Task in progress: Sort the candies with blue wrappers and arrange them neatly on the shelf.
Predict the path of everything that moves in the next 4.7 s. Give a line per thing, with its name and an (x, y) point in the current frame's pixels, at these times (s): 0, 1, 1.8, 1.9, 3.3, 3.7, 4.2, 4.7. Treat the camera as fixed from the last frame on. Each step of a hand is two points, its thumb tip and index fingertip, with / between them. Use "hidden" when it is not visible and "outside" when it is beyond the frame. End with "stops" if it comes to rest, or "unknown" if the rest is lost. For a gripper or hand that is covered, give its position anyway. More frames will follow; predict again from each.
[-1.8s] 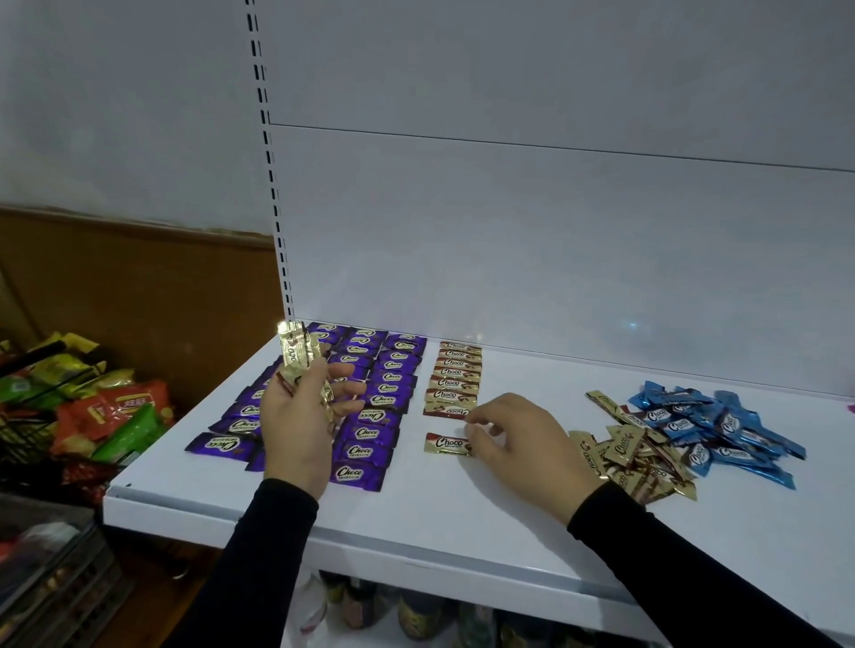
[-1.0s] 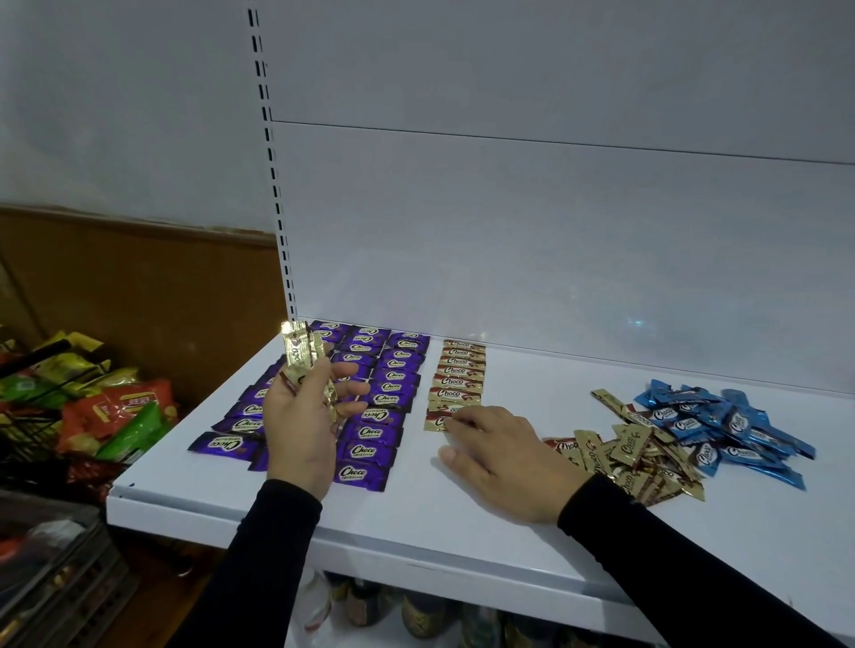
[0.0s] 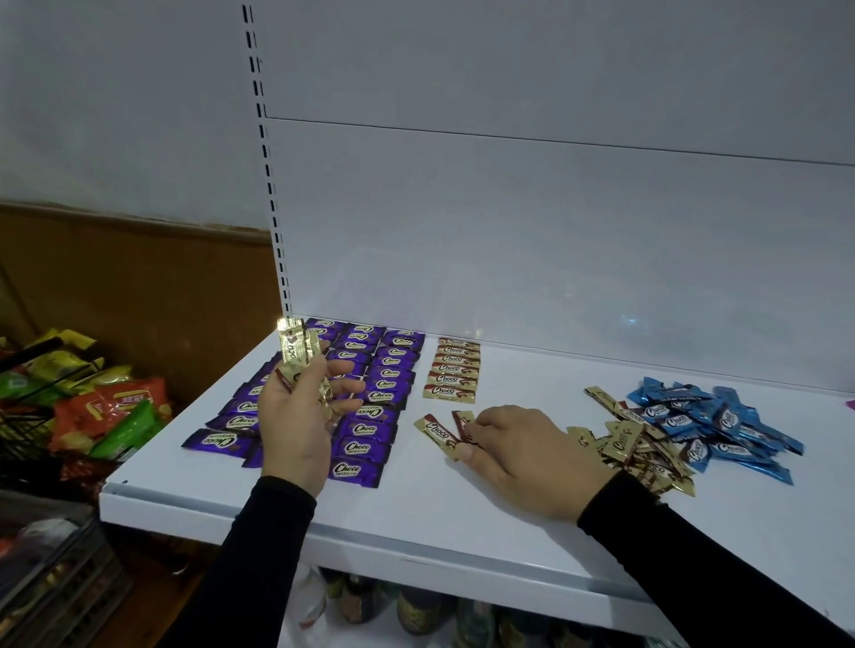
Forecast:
gold and red Choco candy: (438, 436) (437, 435) (434, 433) (434, 433) (446, 430) (441, 424) stops
gold and red Choco candy: (465, 425) (458, 420) (443, 404) stops
right hand: (459, 438)/(471, 451) (454, 437)/(461, 440) (438, 425)/(440, 430) (437, 423)/(441, 432) (454, 429)/(443, 428) (436, 455)/(447, 459) (436, 445)/(443, 451) (441, 439)/(437, 425)

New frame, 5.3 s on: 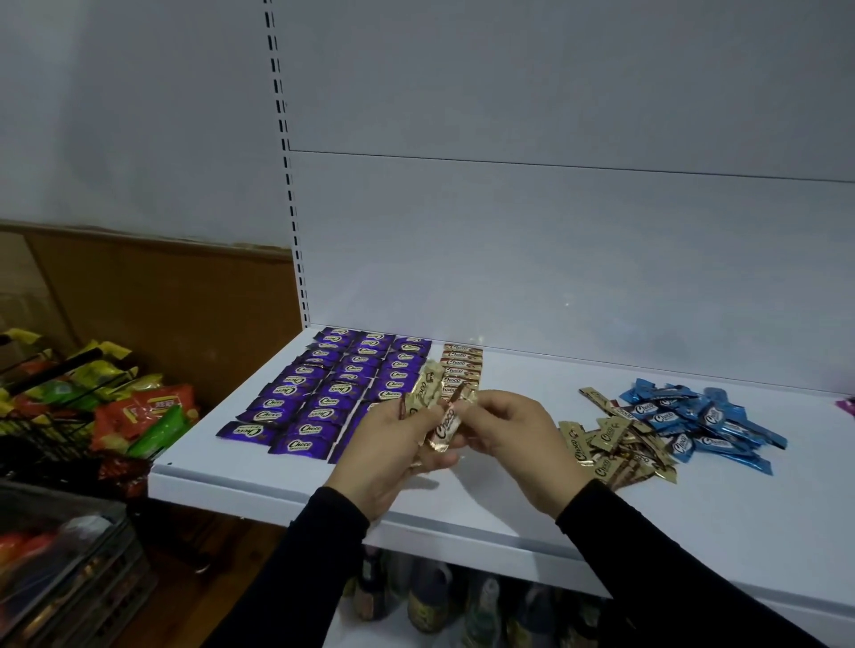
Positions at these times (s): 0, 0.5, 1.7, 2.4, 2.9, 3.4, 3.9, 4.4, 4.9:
small bunch of gold candies: (425, 390) (299, 369) (301, 372) (373, 384) (389, 384) (300, 370) (297, 373) (293, 375) (290, 376)
gold and red Choco candy: (452, 418) (452, 450) (440, 425) stops
gold and red Choco candy: hidden hidden hidden hidden (450, 406) (445, 447) (445, 462) (448, 451) (442, 466)
left hand: (442, 407)/(457, 404) (322, 367)/(335, 366) (321, 369)/(339, 369) (394, 391)/(407, 396) (418, 399)/(434, 411) (320, 372)/(347, 384) (316, 373)/(344, 385) stops
right hand: (456, 405)/(452, 417) (466, 432)/(464, 429) (431, 441)/(429, 435) (451, 405)/(441, 404) (469, 392)/(459, 398) (442, 434)/(441, 439) (451, 469)/(434, 460) (447, 461)/(444, 452) (441, 482)/(431, 459)

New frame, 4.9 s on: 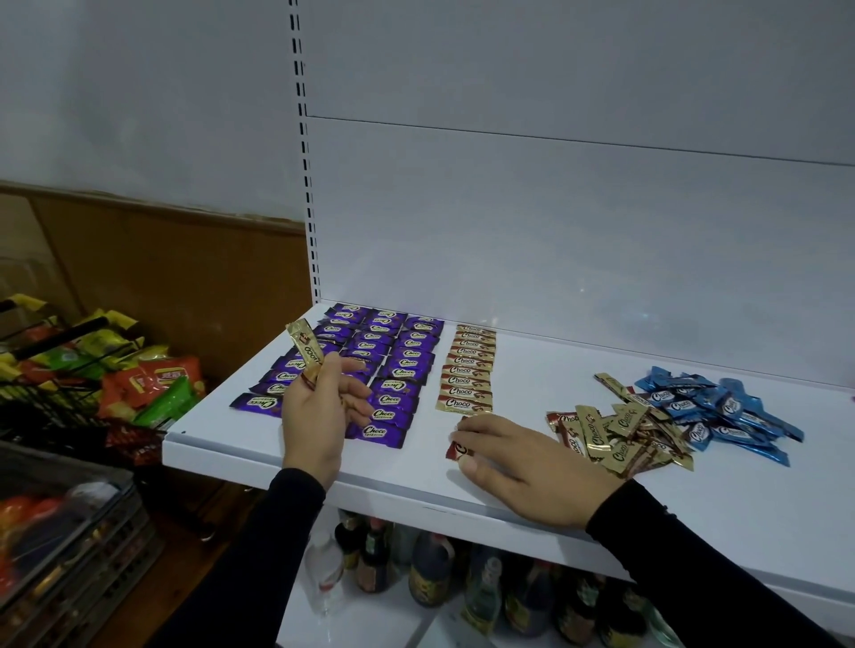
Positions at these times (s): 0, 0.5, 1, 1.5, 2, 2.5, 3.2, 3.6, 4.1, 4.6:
small bunch of gold candies: (307, 349) (308, 350) (308, 349) (312, 348) (448, 408) hidden hidden hidden hidden hidden
gold and red Choco candy: (460, 445) (458, 434) (452, 421) (453, 418) (461, 421) stops
gold and red Choco candy: hidden hidden hidden hidden (461, 400) (462, 400) (459, 439) (455, 439) (456, 435) hidden
gold Choco candy: hidden hidden hidden hidden hidden (393, 390) (324, 378) (330, 371) (362, 404) (442, 407)
left hand: (330, 349)/(359, 363) (329, 349)/(359, 362) (329, 350)/(359, 361) (332, 351)/(362, 366) (456, 410)/(455, 432) (429, 380)/(433, 409) (355, 360)/(358, 379) (359, 354)/(366, 377) (381, 378)/(396, 387) (450, 371)/(469, 368)
right hand: (460, 460)/(447, 437) (461, 461)/(450, 433) (451, 450)/(440, 424) (454, 449)/(444, 416) (478, 357)/(467, 388) (485, 401)/(484, 393) (459, 444)/(462, 420) (449, 460)/(444, 448) (455, 463)/(444, 443) (446, 414)/(449, 399)

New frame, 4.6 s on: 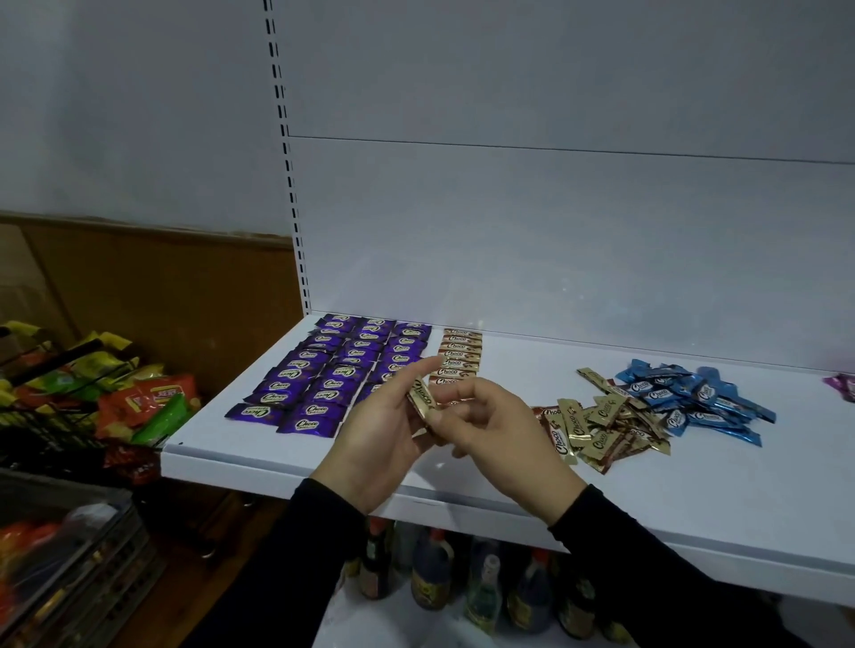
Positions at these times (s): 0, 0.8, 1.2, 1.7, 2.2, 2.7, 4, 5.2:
gold Choco candy: (425, 405) (450, 429) (451, 456) (443, 450) stops
large bunch of gold candies: (592, 428) (592, 428) (592, 428) (592, 428) (592, 428) (592, 428) (602, 423) (569, 404)
left hand: (430, 370)/(450, 367) (403, 400)/(409, 404) (374, 433)/(354, 392) (380, 441)/(363, 399) (378, 443)/(362, 397) (380, 438)/(360, 399) (623, 458)/(587, 418) (578, 417)/(566, 382)
right hand: (429, 411)/(431, 396) (448, 443)/(445, 413) (444, 461)/(442, 438) (434, 489)/(439, 461) (421, 494)/(429, 450) (446, 467)/(448, 431) (621, 441)/(603, 407) (663, 383)/(658, 371)

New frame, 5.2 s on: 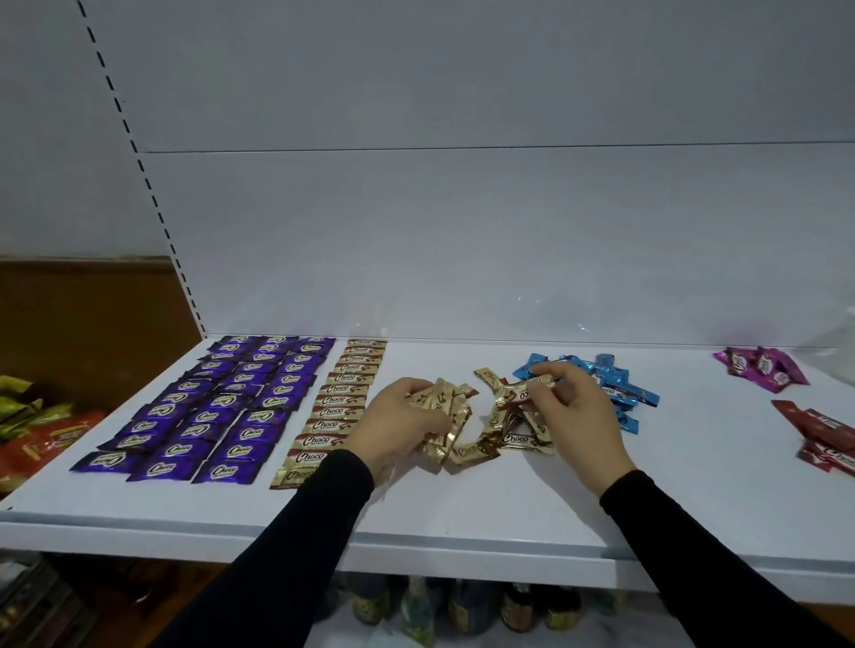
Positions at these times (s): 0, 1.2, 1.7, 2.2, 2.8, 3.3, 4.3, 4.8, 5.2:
large bunch of gold candies: (441, 414) (309, 301) (311, 312) (308, 310) (313, 310) (329, 317) (326, 323) (324, 324) (318, 323)
gold and red Choco candy: (524, 390) (405, 363) (398, 349) (397, 341) stops
gold and red Choco candy: hidden hidden hidden hidden hidden hidden (409, 369) (397, 365) (396, 352)
left hand: (448, 428)/(440, 391) (321, 305)/(310, 287) (323, 318)/(311, 299) (321, 314)/(308, 298) (326, 318)/(316, 299) (345, 327)/(340, 304) (341, 331)/(337, 309) (338, 329)/(333, 309) (334, 325)/(328, 308)
right hand: (532, 383)/(528, 371) (406, 354)/(405, 357) (393, 367)/(408, 375) (387, 359)/(406, 365) (392, 360)/(412, 366) (388, 360)/(407, 364) (403, 354)/(400, 359) (387, 368)/(396, 368) (379, 372)/(403, 375)

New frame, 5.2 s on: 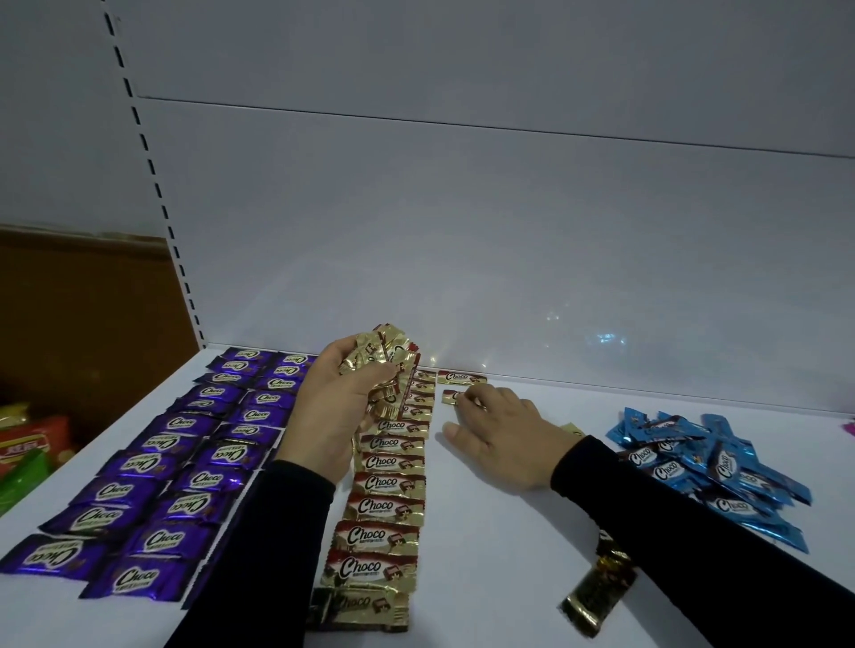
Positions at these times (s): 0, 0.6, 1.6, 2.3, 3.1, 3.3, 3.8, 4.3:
large bunch of gold candies: (382, 366) (383, 364) (375, 363) (381, 366) (381, 364) (382, 364) (413, 382) (379, 367)
gold and red Choco candy: hidden hidden (481, 393) (466, 422) (456, 404) stops
gold and red Choco candy: hidden hidden hidden hidden hidden hidden (438, 381) (474, 393)
left hand: (394, 363)/(382, 336) (394, 364)/(384, 336) (387, 374)/(382, 344) (392, 374)/(388, 347) (395, 373)/(394, 347) (396, 373)/(393, 348) (428, 391)/(431, 364) (390, 375)/(395, 353)
right hand: (446, 429)/(464, 424) (441, 415)/(455, 415) (483, 383)/(479, 392) (452, 457)/(457, 429) (433, 438)/(445, 419) (434, 438)/(447, 420) (458, 369)/(440, 389) (497, 379)/(491, 378)

